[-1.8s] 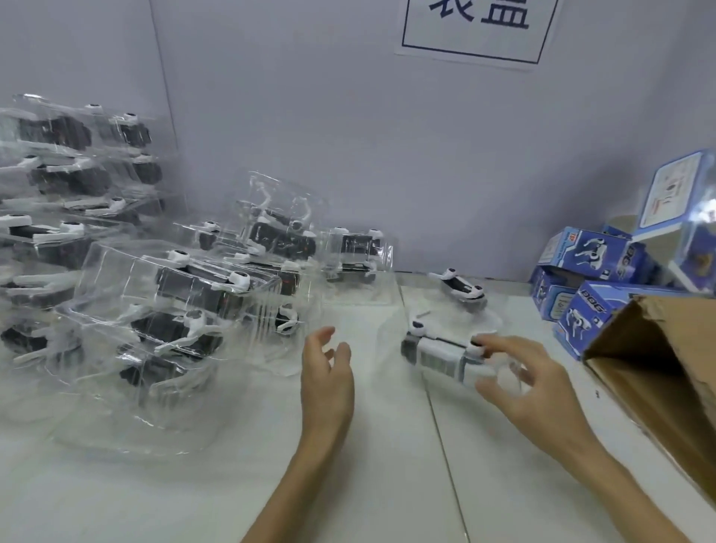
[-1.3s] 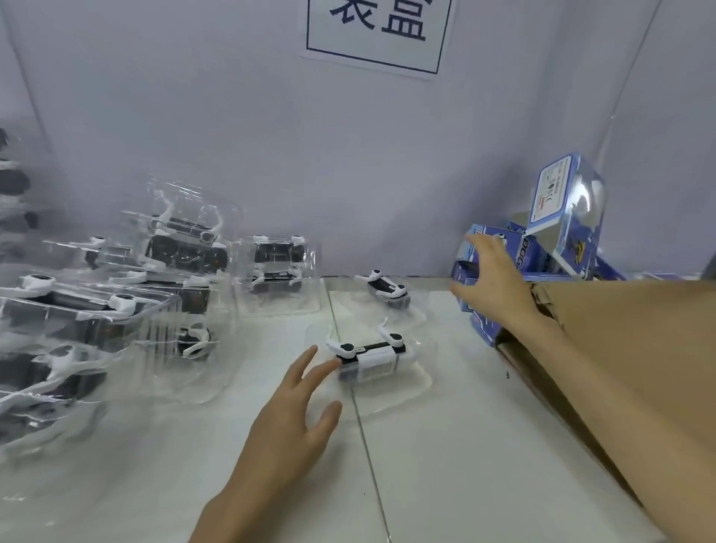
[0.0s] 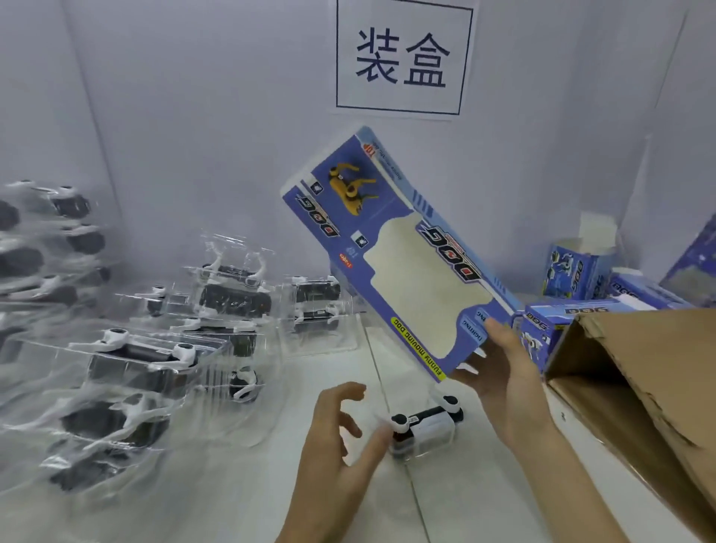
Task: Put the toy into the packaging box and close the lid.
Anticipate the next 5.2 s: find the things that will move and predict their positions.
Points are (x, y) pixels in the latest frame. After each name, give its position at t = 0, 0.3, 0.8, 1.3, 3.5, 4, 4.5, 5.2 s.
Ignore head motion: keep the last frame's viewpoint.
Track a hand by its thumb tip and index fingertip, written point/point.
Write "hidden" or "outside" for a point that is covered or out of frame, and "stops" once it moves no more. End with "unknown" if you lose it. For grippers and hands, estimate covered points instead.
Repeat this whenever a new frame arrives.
toy robot dog in clear plastic tray: (425, 429) (425, 429) (427, 431) (468, 441) hidden hidden (504, 517) (502, 491)
blue DOG packaging box: (412, 274) (359, 308) (341, 378) (302, 489) hidden hidden outside (295, 502)
left hand: (390, 430)/(371, 390) (351, 349)/(314, 306) (357, 347)/(303, 280) (352, 525)/(338, 395) unknown
right hand: (484, 324)/(466, 312) (391, 398)/(444, 326) (415, 480)/(398, 453) (439, 413)/(474, 413) unknown

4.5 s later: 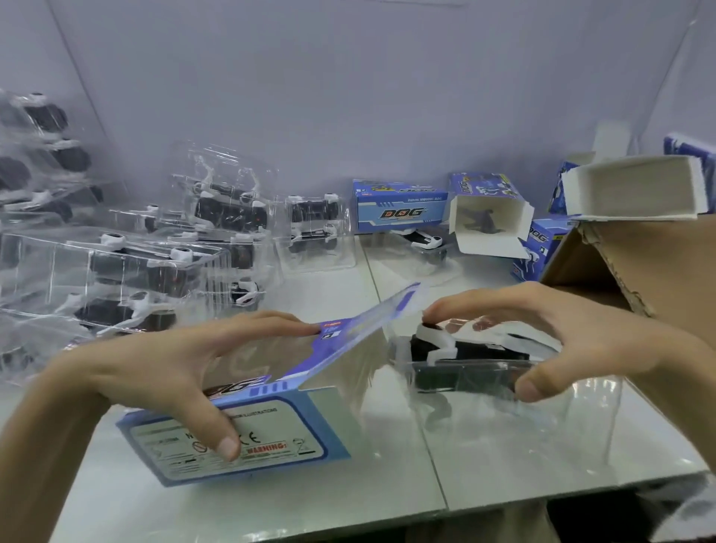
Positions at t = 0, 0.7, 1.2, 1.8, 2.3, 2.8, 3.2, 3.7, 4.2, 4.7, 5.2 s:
toy robot dog in clear plastic tray: (481, 364) (477, 340) (462, 305) (444, 265) (389, 295) (342, 291) (346, 281) (350, 270) (355, 277) (340, 283) hidden
blue DOG packaging box: (252, 403) (289, 363) (306, 355) (326, 345) (378, 378) (340, 353) (349, 357) (351, 352) (353, 350) (349, 357) (312, 367)
left hand: (234, 462)/(300, 317) (303, 406)/(314, 270) unknown
right hand: (509, 406)/(420, 328) (466, 410)/(421, 280) unknown

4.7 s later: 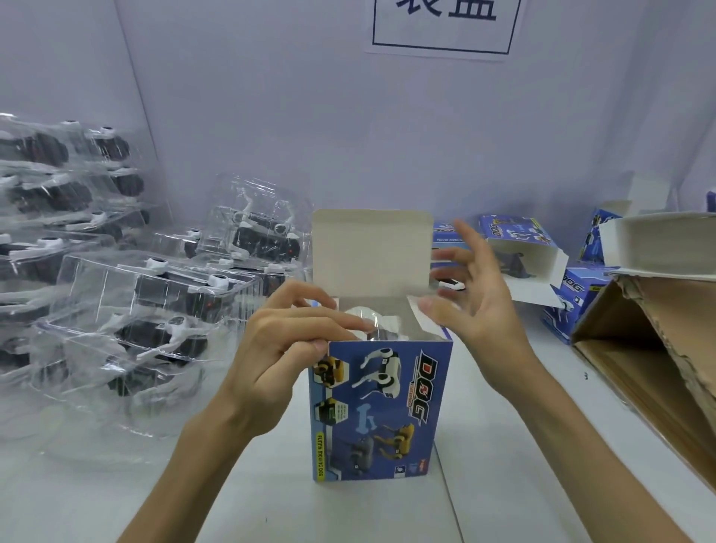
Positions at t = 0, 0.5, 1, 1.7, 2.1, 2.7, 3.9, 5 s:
blue DOG packaging box: (378, 403) (341, 411) (363, 400) (379, 399) (374, 399) (385, 401) (379, 408) (404, 408)
left hand: (317, 334)/(360, 335) (277, 341)/(313, 331) (340, 357)/(342, 314) (323, 351)/(351, 320) (329, 353)/(352, 316) (337, 341)/(345, 325) (333, 347)/(331, 340) (403, 375)/(412, 347)
right hand: (417, 299)/(437, 225) (403, 354)/(369, 343) (383, 337)/(343, 298) (404, 326)/(389, 294) (397, 332)/(379, 297) (351, 309)/(386, 325) (409, 343)/(411, 339) (426, 336)/(417, 323)

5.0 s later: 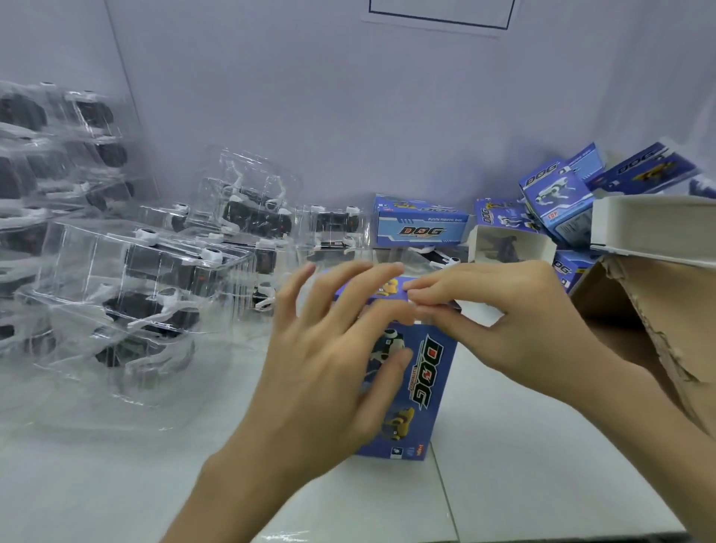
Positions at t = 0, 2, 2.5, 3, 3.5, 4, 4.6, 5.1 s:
toy robot dog in clear plastic tray: hidden hidden hidden hidden hidden hidden (386, 337) outside
blue DOG packaging box: (397, 375) (378, 339) (385, 340) (385, 366) (379, 373) (390, 374) (374, 356) outside
right hand: (420, 306)/(412, 295) (358, 273)/(353, 266) (363, 283)/(348, 279) (401, 334)/(399, 288) (410, 329)/(405, 299) (432, 315)/(415, 291) (454, 319)/(429, 334) outside

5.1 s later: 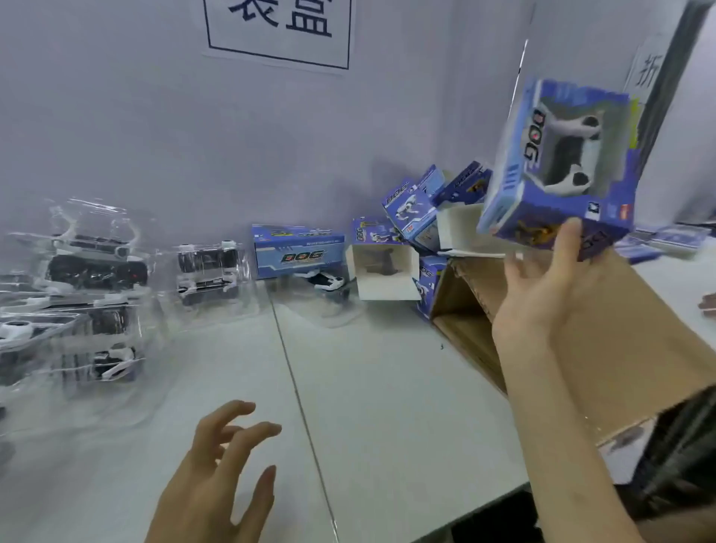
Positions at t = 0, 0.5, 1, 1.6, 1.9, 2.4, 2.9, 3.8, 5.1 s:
blue DOG packaging box: (565, 168) (634, 277) hidden hidden hidden hidden hidden hidden hidden
blue DOG packaging box: (468, 230) (468, 230) (480, 230) (406, 127) (303, 284) (244, 394) (242, 409) (312, 346) hidden
toy robot dog in clear plastic tray: (22, 347) (22, 347) (22, 347) (22, 347) (22, 347) (22, 347) (22, 347) (22, 347) outside
left hand: (275, 463)/(283, 428) (290, 500)/(297, 487) (291, 502)/(300, 492) (301, 533)/(307, 484) (245, 444)/(202, 384) (255, 340)/(256, 268) (245, 321)/(244, 271) (309, 389)/(290, 307) unknown
right hand: (557, 228)/(563, 231) (474, 324)/(463, 311) (474, 264)/(491, 221) (499, 175)/(497, 181) (407, 251)/(395, 249) (365, 270)/(345, 279) (352, 272)/(349, 241) (253, 304)/(262, 214) outside/(15, 351)

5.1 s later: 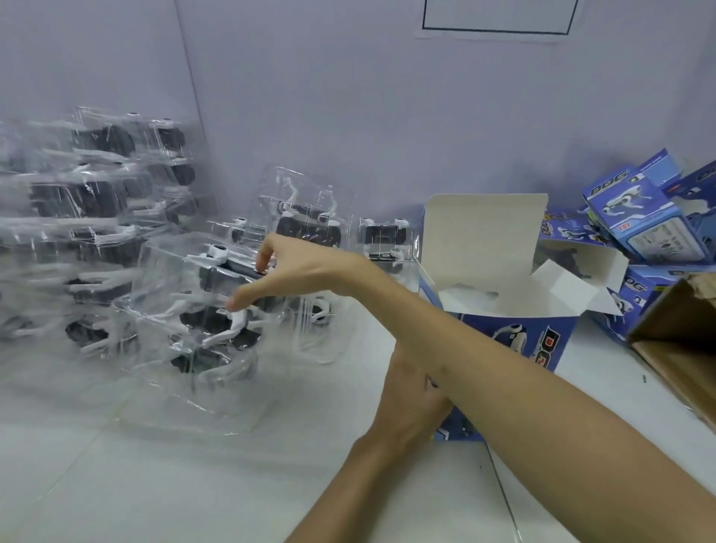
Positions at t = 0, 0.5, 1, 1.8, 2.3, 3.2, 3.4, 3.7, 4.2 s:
blue DOG packaging box: hidden (459, 349) (443, 310) (426, 323) (437, 326) (428, 340) (428, 338) (433, 341) (423, 334)
toy robot dog in clear plastic tray: (237, 280) (381, 255) (621, 259) (528, 270) (453, 291) hidden hidden hidden (438, 275)
right hand: (231, 303)/(272, 283) (411, 322)/(369, 215) (713, 267)/(617, 224) (574, 199)/(540, 182) (456, 265)/(431, 257) (413, 261)/(400, 286) (410, 265)/(391, 271) (419, 276)/(398, 266) (468, 254)/(471, 205)

